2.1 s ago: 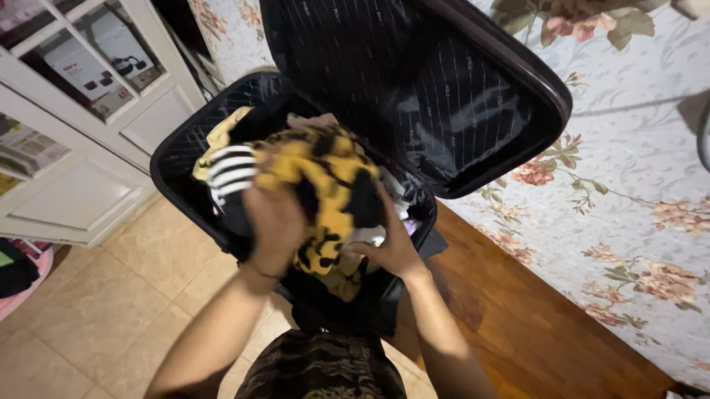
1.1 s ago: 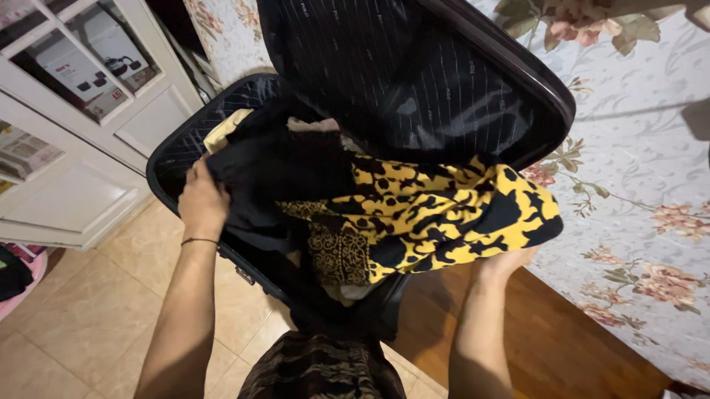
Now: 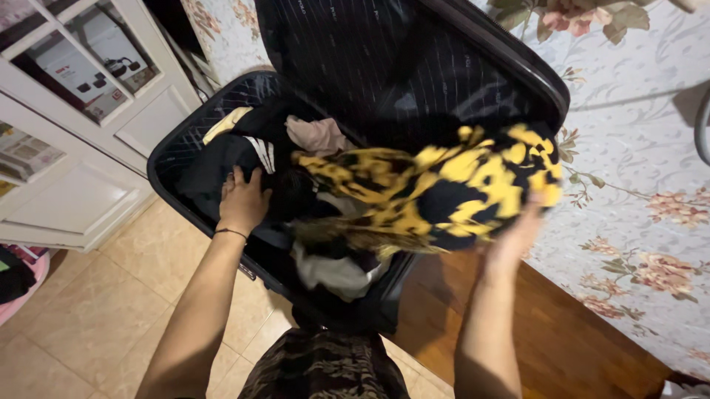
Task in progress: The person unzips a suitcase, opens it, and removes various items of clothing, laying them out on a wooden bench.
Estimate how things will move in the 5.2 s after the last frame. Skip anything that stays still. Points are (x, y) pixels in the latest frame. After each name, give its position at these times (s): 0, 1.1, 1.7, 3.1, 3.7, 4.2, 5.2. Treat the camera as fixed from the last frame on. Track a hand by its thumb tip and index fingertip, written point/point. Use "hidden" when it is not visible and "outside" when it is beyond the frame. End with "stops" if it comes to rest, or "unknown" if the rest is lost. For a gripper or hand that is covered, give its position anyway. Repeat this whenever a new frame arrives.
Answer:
yellow and black patterned garment: (449, 194) (344, 224) (412, 231) (334, 218) (394, 235) (556, 338) (470, 307)
left hand: (270, 193)/(258, 168) (314, 204)/(307, 191) (342, 217)/(343, 198) (446, 314)/(449, 309) (382, 262)/(378, 243) (430, 313)/(430, 286) (432, 275)/(433, 244)
right hand: (528, 195)/(522, 176) (397, 235)/(394, 231) (515, 248)/(507, 231) (451, 302)/(446, 301) (631, 358)/(615, 345) (531, 335)/(521, 336) (529, 352)/(526, 345)

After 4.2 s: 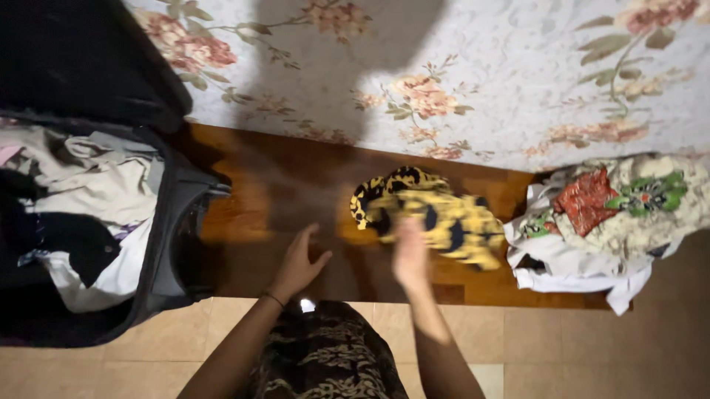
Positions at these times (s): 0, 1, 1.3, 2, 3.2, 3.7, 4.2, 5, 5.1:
yellow and black patterned garment: (430, 216) (360, 226) (344, 211) (376, 251) (402, 261) (627, 224) (613, 210) (636, 209) (631, 214)
left hand: (327, 253)/(317, 228) (311, 219)/(298, 190) (336, 230)/(322, 202) (343, 230)/(349, 227) (373, 243)/(374, 234) (560, 192)/(539, 192) (608, 202)/(617, 160) (636, 202)/(644, 157) (636, 201)/(636, 154)
right hand: (412, 225)/(406, 230) (420, 234)/(417, 228) (372, 251)/(386, 228) (399, 251)/(397, 246) (428, 253)/(427, 242) outside (618, 184)/(637, 168) (665, 175)/(683, 151) (663, 175)/(673, 156)

